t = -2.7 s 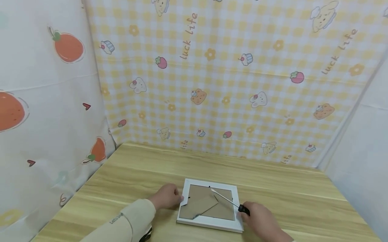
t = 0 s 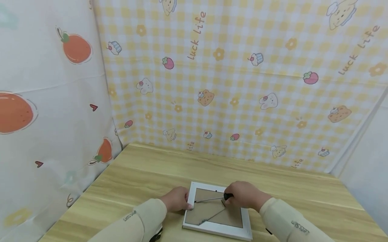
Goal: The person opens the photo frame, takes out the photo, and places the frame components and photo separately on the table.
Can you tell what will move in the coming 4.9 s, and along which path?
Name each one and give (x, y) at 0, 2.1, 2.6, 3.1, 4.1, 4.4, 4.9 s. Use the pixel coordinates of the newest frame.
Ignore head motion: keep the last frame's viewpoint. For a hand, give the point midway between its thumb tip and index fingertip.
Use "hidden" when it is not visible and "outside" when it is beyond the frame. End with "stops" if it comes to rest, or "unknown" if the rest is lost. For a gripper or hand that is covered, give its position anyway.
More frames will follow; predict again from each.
screwdriver with black and yellow handle: (226, 197) hidden (227, 203) (229, 210) (256, 213) (263, 213) (284, 218)
left hand: (187, 207) (186, 209) (186, 208) (186, 208) (193, 199) (196, 201) (203, 204)

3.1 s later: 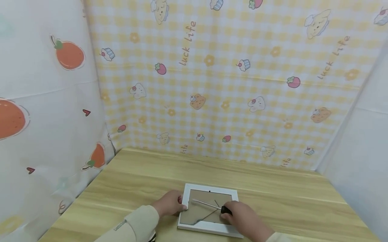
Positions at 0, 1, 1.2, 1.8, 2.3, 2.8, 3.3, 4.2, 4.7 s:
screwdriver with black and yellow handle: (222, 209) (248, 211) (255, 211) (274, 214) (285, 218) (292, 220) (297, 221) stops
left hand: (180, 209) (187, 200) (190, 202) (197, 205) (203, 209) (206, 216) (211, 220) (211, 220) (204, 210)
right hand: (221, 218) (245, 216) (253, 217) (271, 220) (282, 224) (291, 227) (296, 229) (297, 232) (293, 216)

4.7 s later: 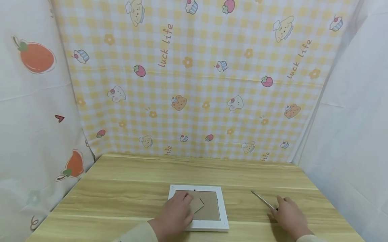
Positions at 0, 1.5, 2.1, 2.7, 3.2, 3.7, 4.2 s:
left hand: (189, 209) (164, 200) (167, 203) (167, 204) (168, 206) (169, 209) (165, 204)
right hand: (273, 205) (223, 213) (221, 217) (221, 213) (221, 209) (221, 206) (224, 203)

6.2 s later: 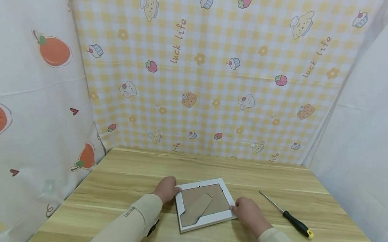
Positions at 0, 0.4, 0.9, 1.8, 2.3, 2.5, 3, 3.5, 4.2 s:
white photo frame: (204, 203) (204, 203) (204, 203) (205, 203) (205, 203) (204, 203) (203, 201) (202, 198) (201, 193)
left hand: (175, 191) (176, 190) (177, 188) (181, 194) (185, 201) (186, 206) (190, 222) (183, 205) (184, 195)
right hand: (231, 210) (220, 210) (210, 222) (213, 224) (211, 222) (209, 219) (208, 214) (207, 205) (208, 195)

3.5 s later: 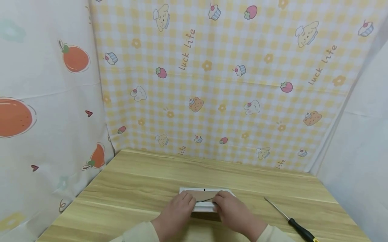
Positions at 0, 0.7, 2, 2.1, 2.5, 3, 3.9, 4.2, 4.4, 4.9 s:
white photo frame: (206, 200) (205, 195) (213, 181) (213, 180) (208, 178) (204, 184) (203, 195) (204, 199) stops
left hand: (188, 206) (189, 196) (188, 185) (187, 184) (184, 181) (181, 188) (182, 204) (183, 206) stops
right hand: (211, 208) (213, 197) (246, 184) (246, 186) (246, 190) (243, 193) (239, 199) (237, 200) (236, 202) (234, 204)

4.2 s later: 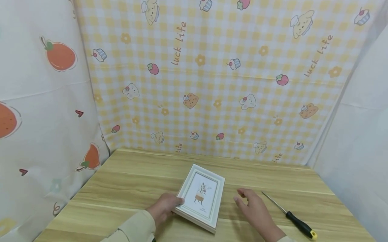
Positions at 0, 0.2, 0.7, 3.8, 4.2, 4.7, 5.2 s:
right hand: (234, 196) (233, 198) (231, 200) (217, 205) (218, 203) (218, 203) (218, 206)

